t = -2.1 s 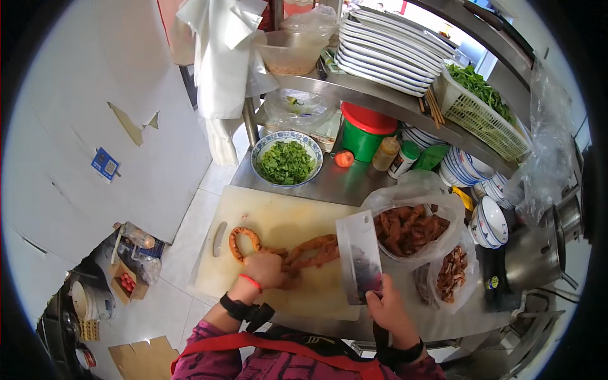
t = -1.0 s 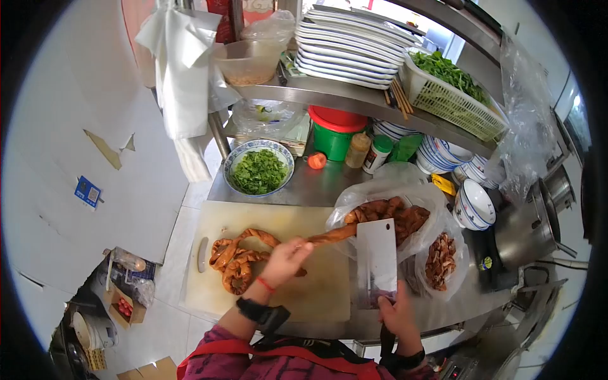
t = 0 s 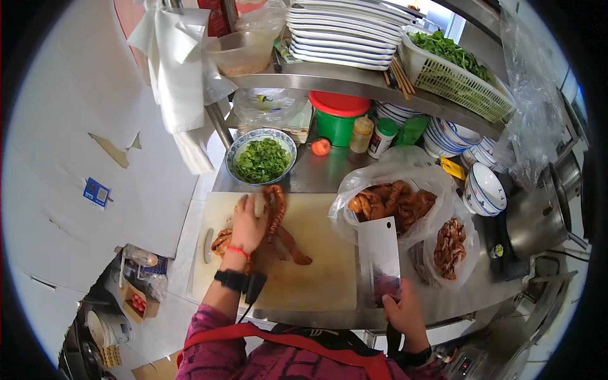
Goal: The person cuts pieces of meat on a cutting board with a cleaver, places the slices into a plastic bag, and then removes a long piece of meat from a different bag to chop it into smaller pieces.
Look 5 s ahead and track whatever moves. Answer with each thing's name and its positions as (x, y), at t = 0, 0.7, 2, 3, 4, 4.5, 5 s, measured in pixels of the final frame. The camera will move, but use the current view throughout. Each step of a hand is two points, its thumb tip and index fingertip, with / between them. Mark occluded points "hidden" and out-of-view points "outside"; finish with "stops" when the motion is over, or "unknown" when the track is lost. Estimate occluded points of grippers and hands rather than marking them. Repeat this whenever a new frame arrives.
steel cleaver: (379, 260) (365, 271) (335, 268) (316, 242) (354, 283) (330, 277) (325, 261)
long braised intestine: (264, 236) (251, 236) (253, 243) (255, 242) (249, 245) (257, 243) (257, 242)
left hand: (265, 214)/(260, 203) (295, 263)/(299, 260) (317, 274)/(318, 268) (310, 280)/(315, 271) (296, 221)/(300, 207) (301, 285)/(308, 279) (300, 287)/(306, 282)
right hand: (388, 296)/(391, 285) (375, 303)/(382, 292) (356, 303)/(357, 291) (330, 279)/(334, 268) (365, 317)/(375, 307) (344, 311)/(352, 302) (341, 295)/(344, 286)

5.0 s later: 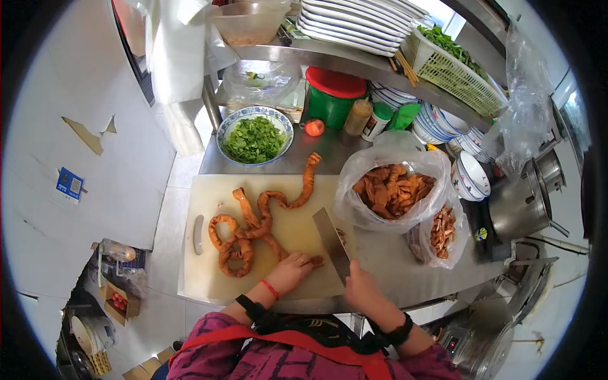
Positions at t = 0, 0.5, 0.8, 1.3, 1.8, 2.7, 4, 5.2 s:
steel cleaver: (332, 244) (328, 238) (340, 255) (336, 240) (331, 240) (318, 256) (324, 265) (303, 251)
left hand: (305, 273)/(310, 268) (309, 271)/(316, 264) (309, 268)/(310, 258) (305, 272)/(307, 269) (315, 279)/(317, 269) (296, 279)/(307, 266) (292, 273)/(300, 265) (289, 279)/(294, 272)
right hand: (350, 278)/(353, 269) (339, 271)/(343, 263) (357, 292)/(361, 281) (349, 274)/(352, 263) (343, 274)/(349, 266) (339, 293)/(342, 284) (345, 299)/(348, 289) (325, 289)/(329, 282)

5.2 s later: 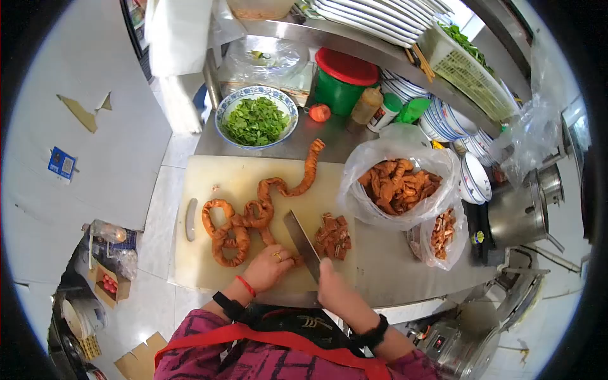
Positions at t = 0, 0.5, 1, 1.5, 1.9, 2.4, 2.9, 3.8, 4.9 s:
steel cleaver: (302, 243) (372, 265) (346, 250) (467, 255) (474, 288) (470, 309) (468, 310) (375, 244) (353, 235)
long braised intestine: (254, 218) (257, 215) (257, 215) (257, 215) (257, 215) (257, 215) (257, 215) (252, 218) (268, 203)
small plastic bag of chopped meat: (440, 236) (440, 236) (440, 236) (440, 236) (440, 236) (464, 238) (470, 234) (456, 226) (456, 226)
pile of chopped intestine slices: (333, 237) (342, 237) (339, 239) (470, 238) hidden hidden hidden hidden hidden
left hand: (285, 271)/(291, 264) (346, 258)/(346, 220) (348, 253)/(348, 233) (470, 242)/(474, 233) (463, 224)/(457, 215) (496, 220)/(494, 225) (502, 216)/(502, 200) (235, 256)/(218, 255) (219, 234)/(215, 232)
right hand: (322, 284)/(327, 277) (369, 291)/(373, 281) (345, 282)/(350, 267) (455, 283)/(461, 280) (462, 305)/(467, 301) (458, 324)/(463, 320) (454, 327)/(456, 323) (386, 283)/(387, 271) (369, 273)/(372, 265)

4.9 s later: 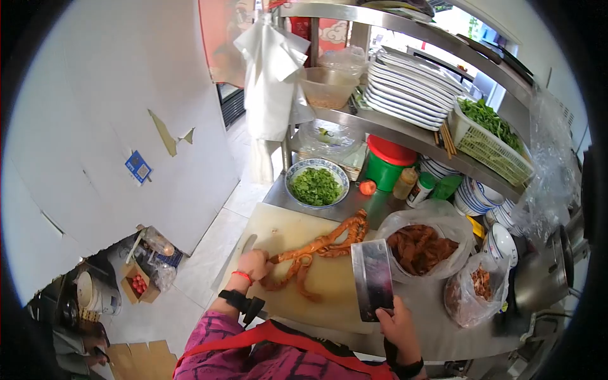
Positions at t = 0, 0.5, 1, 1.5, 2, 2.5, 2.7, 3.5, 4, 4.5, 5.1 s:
steel cleaver: (372, 279) (316, 249) (302, 234) (357, 252) (390, 293) (392, 298) (390, 296) (387, 300) (385, 300) (389, 302) (396, 304)
long braised intestine: (313, 251) (306, 259) (307, 262) (311, 255) (319, 251) (320, 251) (320, 251) (318, 253) (321, 250) (304, 209) (236, 151)
left hand: (269, 264)/(265, 262) (291, 255)/(291, 247) (293, 261)/(293, 260) (310, 251)/(305, 244) (303, 258)/(300, 250) (301, 258)/(306, 253) (302, 265)/(305, 257) (299, 251)/(303, 243) (307, 237)/(303, 235) (304, 105)/(295, 104) outside
right hand: (380, 311)/(385, 307) (333, 273)/(336, 263) (320, 261)/(320, 251) (362, 284)/(368, 280) (388, 323)/(393, 320) (388, 327)/(394, 324) (387, 324)/(392, 319) (384, 328)/(389, 325) (381, 330)/(386, 327) (386, 330)/(390, 326) (393, 332)/(397, 329)

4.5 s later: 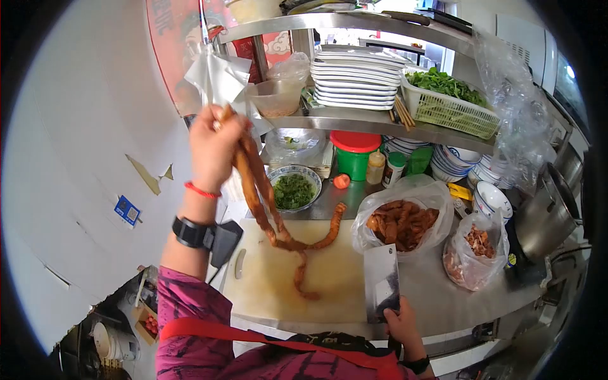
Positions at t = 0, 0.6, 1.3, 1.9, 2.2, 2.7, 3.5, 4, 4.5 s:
steel cleaver: (382, 282) (390, 283) (398, 286) (401, 289) (383, 290) (367, 275) (352, 270) (346, 250) (337, 245)
long braised intestine: (271, 209) (196, 169) (274, 271) (285, 270) (278, 271) (275, 271) (271, 271) stops
left hand: (240, 118)/(233, 119) (141, 1)/(138, 8) (362, 274)/(361, 266) (338, 288)/(343, 270) (321, 292)/(322, 275) (345, 284)/(346, 274) (339, 282)/(340, 276) (331, 282)/(332, 274) (333, 286)/(336, 280)
right hand: (386, 311)/(391, 306) (395, 311)/(398, 307) (402, 314)/(406, 303) (405, 316)/(409, 309) (392, 315)/(399, 309) (377, 300)/(382, 293) (364, 296)/(369, 287) (355, 276)/(360, 270) (344, 270)/(349, 263)

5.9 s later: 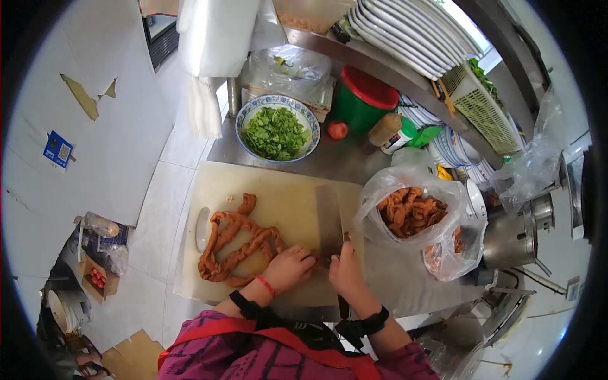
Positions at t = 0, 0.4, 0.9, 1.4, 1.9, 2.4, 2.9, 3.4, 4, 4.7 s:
steel cleaver: (330, 225) (318, 254) (325, 245) (313, 254) (322, 242) (309, 225) (305, 254) (363, 271) (358, 267) (374, 270)
pile of chopped intestine slices: hidden (336, 248) (336, 248) (336, 248) (336, 248) (336, 248) (336, 248) (336, 248) (366, 251) (406, 269)
left hand: (309, 272)/(313, 264) (301, 274)/(302, 267) (306, 268)/(305, 257) (298, 273)/(299, 265) (303, 262)/(304, 252) (291, 269)/(293, 264) (292, 267)/(293, 261) (300, 279)/(302, 253) (361, 263)/(360, 236) (394, 275)/(397, 254)
right hand: (335, 256)/(342, 244) (330, 288)/(338, 279) (336, 281)/(344, 268) (325, 285)/(332, 276) (330, 281)/(341, 270) (314, 262)/(321, 252) (316, 290)/(321, 281) (357, 305)/(363, 293) (359, 287)/(360, 276) (379, 304)/(384, 298)

